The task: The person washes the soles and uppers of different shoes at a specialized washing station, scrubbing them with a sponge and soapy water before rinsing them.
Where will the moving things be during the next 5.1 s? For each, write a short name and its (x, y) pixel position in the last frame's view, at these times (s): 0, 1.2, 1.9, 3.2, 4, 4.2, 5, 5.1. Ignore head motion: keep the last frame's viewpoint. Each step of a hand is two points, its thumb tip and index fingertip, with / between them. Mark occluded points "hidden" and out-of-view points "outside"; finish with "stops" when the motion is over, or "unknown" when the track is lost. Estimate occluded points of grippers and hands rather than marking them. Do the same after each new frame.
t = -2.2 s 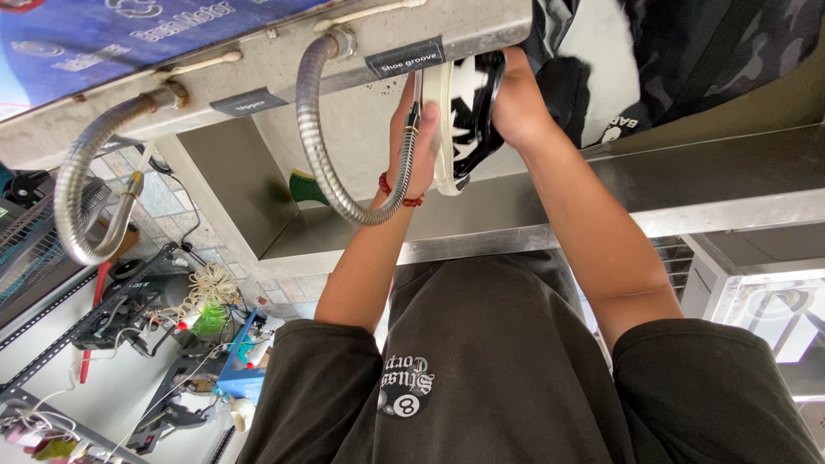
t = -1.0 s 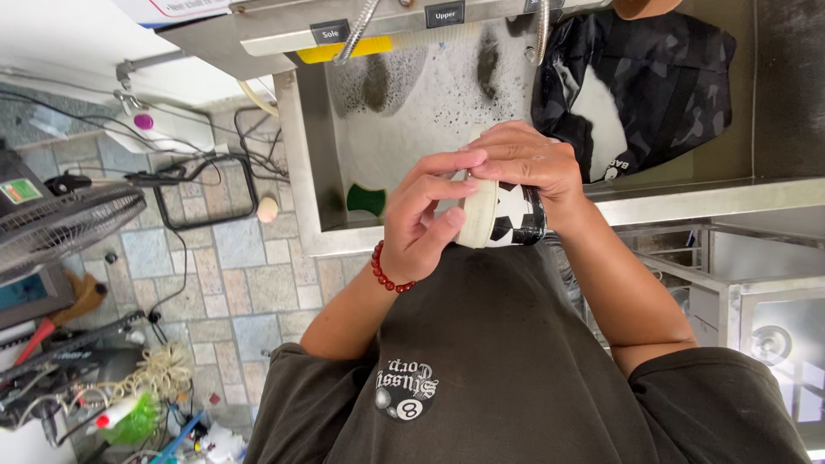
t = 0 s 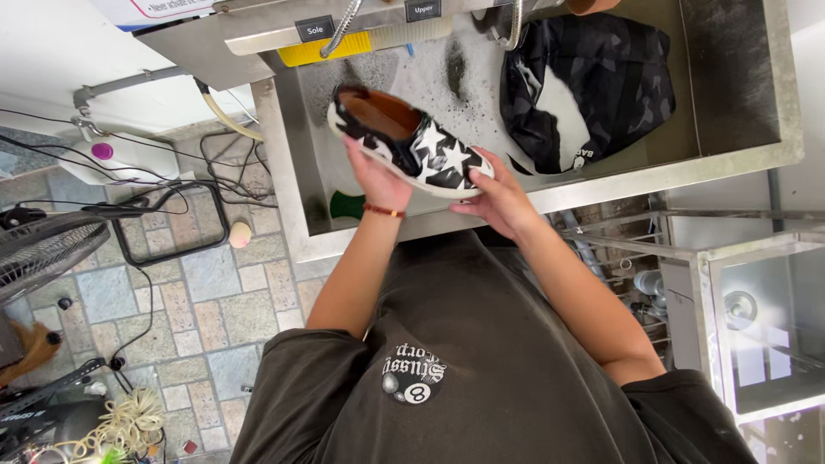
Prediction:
black slip-on shoe with white stars: (410, 144) (353, 144) (410, 107) (479, 119) (454, 124) (456, 110) (506, 47) (511, 27)
yellow and green sponge: (346, 205) hidden (472, 140) (478, 106) (531, 70) (524, 96) (497, 83) (485, 59)
left hand: (340, 140)/(369, 111) (321, 152)/(335, 140) (379, 121)/(391, 109) (465, 112)/(484, 108) (508, 196)/(497, 116) (503, 193)/(496, 114) (381, 85)/(466, 92) (387, 75)/(480, 69)
right hand: (481, 175)/(472, 154) (406, 184)/(387, 177) (475, 121)/(464, 114) (497, 109)/(498, 83) (526, 77)/(521, 54) (527, 106)/(520, 76) (503, 100)/(498, 82) (495, 100)/(488, 78)

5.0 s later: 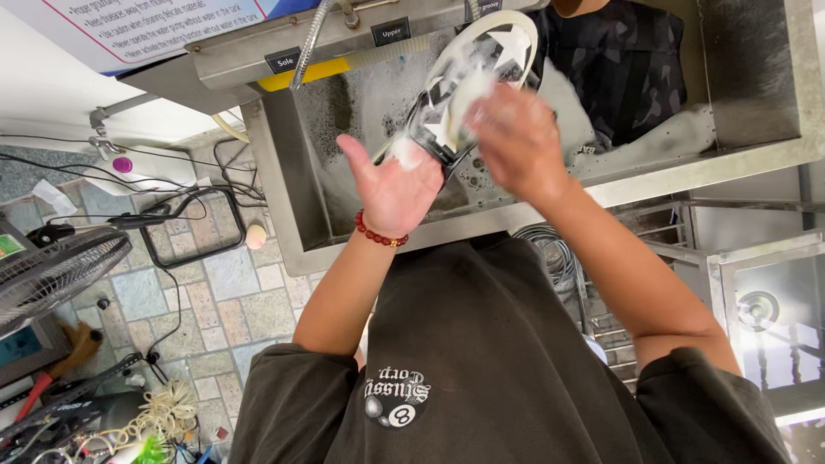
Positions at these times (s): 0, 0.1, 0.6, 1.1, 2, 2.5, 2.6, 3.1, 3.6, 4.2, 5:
black slip-on shoe with white stars: (462, 90) (465, 68) (458, 108) (460, 118) (447, 198) (455, 181) (453, 185) (456, 183) (456, 185) (453, 182) (449, 162)
yellow and green sponge: (467, 113) (453, 89) (488, 96) (483, 91) (470, 171) (462, 184) (484, 152) (482, 167) (480, 144) (480, 144) (442, 179)
left hand: (336, 137)/(420, 144) (342, 125)/(435, 115) (355, 149)/(445, 119) (369, 136)/(446, 122) (404, 176)/(451, 177) (411, 165)/(449, 166) (412, 172)/(453, 171) (414, 168)/(456, 169) (418, 171)/(456, 170) (413, 172)/(451, 169) (392, 164)/(439, 157)
right hand: (466, 142)/(456, 129) (459, 140)/(446, 123) (471, 128)/(461, 108) (479, 112)/(469, 92) (468, 183)/(459, 172) (464, 199)/(451, 186) (479, 169)/(472, 149) (484, 180)/(477, 169) (486, 160)/(481, 148) (482, 162)/(473, 154) (447, 194)/(439, 183)

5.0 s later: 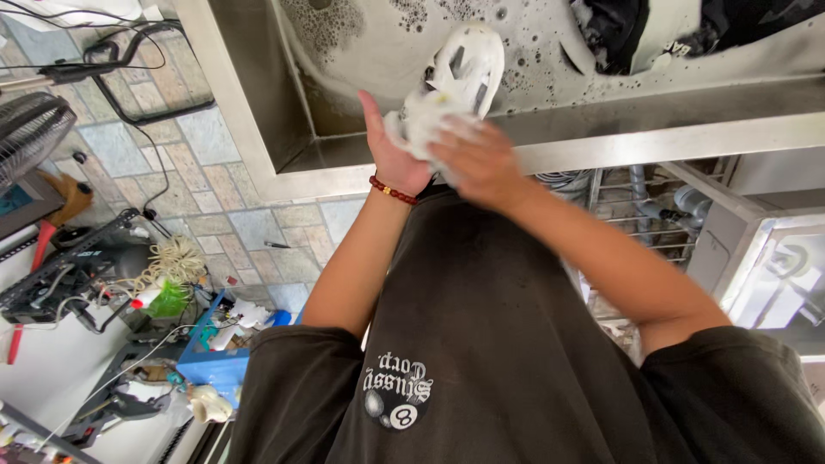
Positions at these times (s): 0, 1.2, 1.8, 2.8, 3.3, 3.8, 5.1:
black slip-on shoe with white stars: (451, 93) (465, 90) (390, 134) (433, 69) (528, 95) (525, 43) outside
yellow and green sponge: (436, 126) (543, 24) (406, 213) (531, 179) (683, 48) outside (586, 3)
left hand: (362, 90)/(437, 81) (373, 100)/(450, 82) (487, 206)/(501, 174) (536, 192)/(564, 129) (296, 113)/(524, 102) (335, 101)/(507, 42) outside
right hand: (439, 150)/(430, 133) (528, 71)/(504, 43) (451, 232)/(408, 225) (578, 213)/(545, 213) (611, 96)/(579, 100) (649, 42)/(625, 12) outside

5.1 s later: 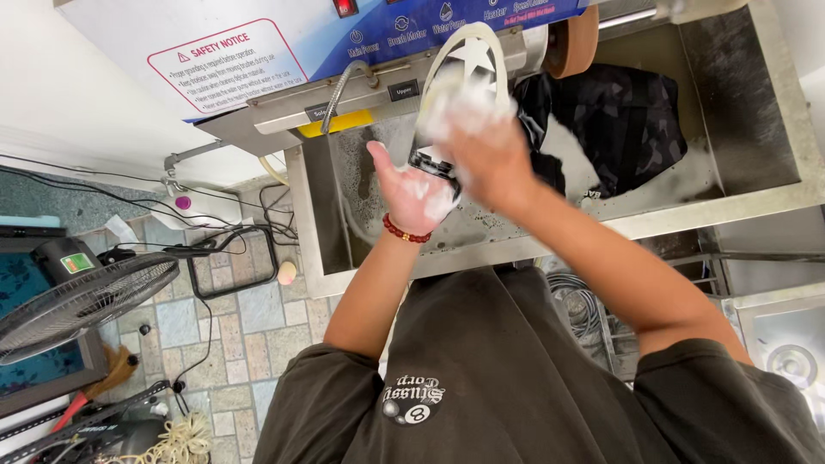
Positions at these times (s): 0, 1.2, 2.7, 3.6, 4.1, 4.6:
black slip-on shoe with white stars: (462, 103) (418, 97) (400, 184) (372, 217) (367, 214) (374, 209)
yellow and green sponge: (458, 119) (450, 120) (462, 203) (443, 232) (430, 224) (459, 219)
left hand: (369, 146)/(443, 134) (334, 154)/(412, 130) (336, 195)/(376, 219) (419, 270)/(415, 244) (396, 279)/(409, 244) (423, 270)/(434, 250)
right hand: (461, 123)/(451, 105) (457, 166)/(453, 148) (464, 186)/(451, 177) (447, 256)/(440, 248) (449, 256)/(435, 247) (458, 245)/(455, 239)

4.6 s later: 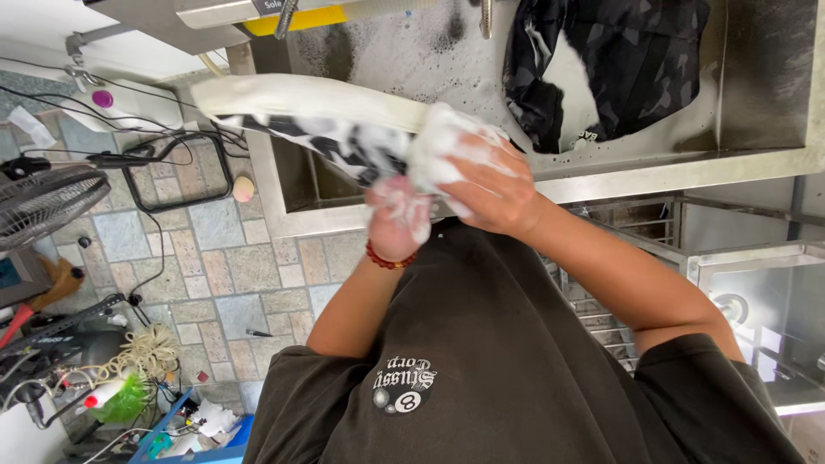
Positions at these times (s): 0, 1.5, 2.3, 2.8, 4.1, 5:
black slip-on shoe with white stars: (335, 122) (323, 101) (277, 113) (355, 115) (388, 82) (380, 63)
yellow and green sponge: (445, 148) (396, 140) (435, 142) (426, 133) (423, 127) (420, 103)
left hand: (395, 202)/(409, 179) (377, 204)/(384, 169) (333, 216)/(350, 193) (359, 164)/(370, 172) (367, 190)/(379, 102) (302, 215)/(349, 89)
right hand: (441, 181)/(439, 175) (405, 184)/(405, 170) (434, 167)/(447, 155) (424, 165)/(436, 154) (415, 160)/(421, 164) (418, 147)/(424, 150)

